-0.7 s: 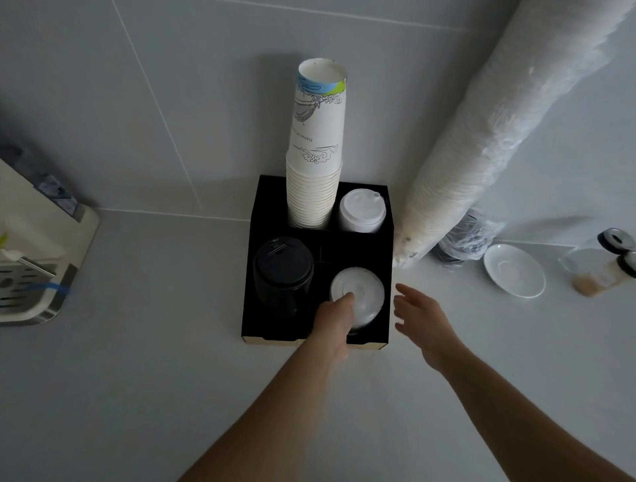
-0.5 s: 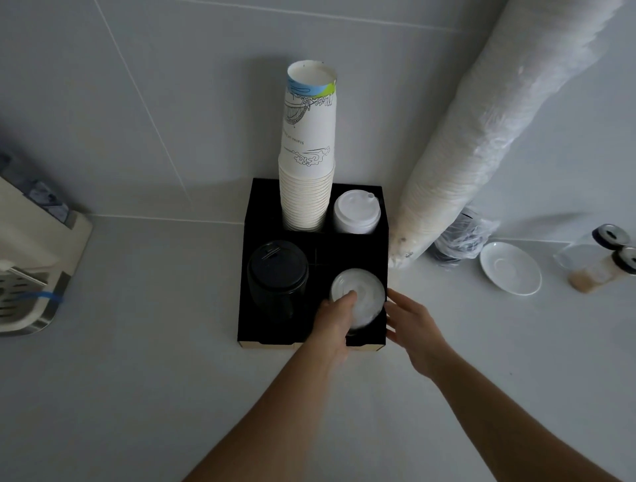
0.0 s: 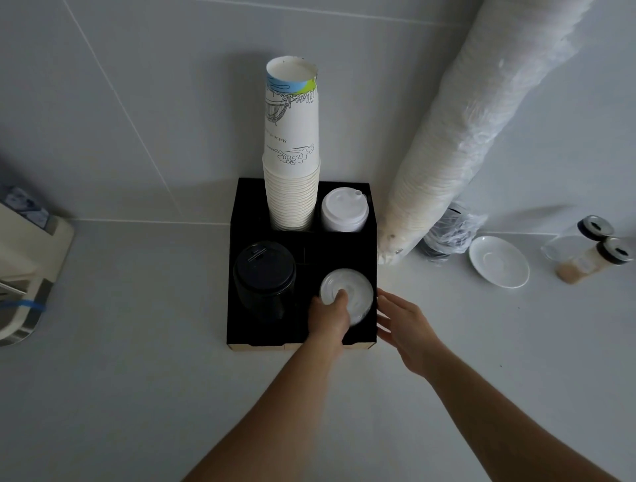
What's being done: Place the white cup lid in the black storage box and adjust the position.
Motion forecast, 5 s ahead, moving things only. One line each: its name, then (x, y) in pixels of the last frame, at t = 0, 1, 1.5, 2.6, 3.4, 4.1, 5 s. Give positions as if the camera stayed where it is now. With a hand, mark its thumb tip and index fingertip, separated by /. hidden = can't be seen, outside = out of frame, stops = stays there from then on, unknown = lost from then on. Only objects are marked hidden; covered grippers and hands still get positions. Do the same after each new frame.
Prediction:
black cup lid stack: (265, 277) (265, 277) (265, 278) (292, 278) stops
left hand: (345, 289)/(330, 294) (243, 298)/(241, 301) (240, 270)/(259, 285) (232, 254)/(240, 252) (334, 223)/(330, 216) (336, 221)/(330, 212) (336, 228)/(332, 221)
right hand: (378, 303)/(361, 296) (301, 258)/(300, 236) (282, 263)/(274, 248) (321, 252)/(318, 230) (351, 228)/(355, 193) (351, 225)/(358, 209) (354, 224)/(356, 195)

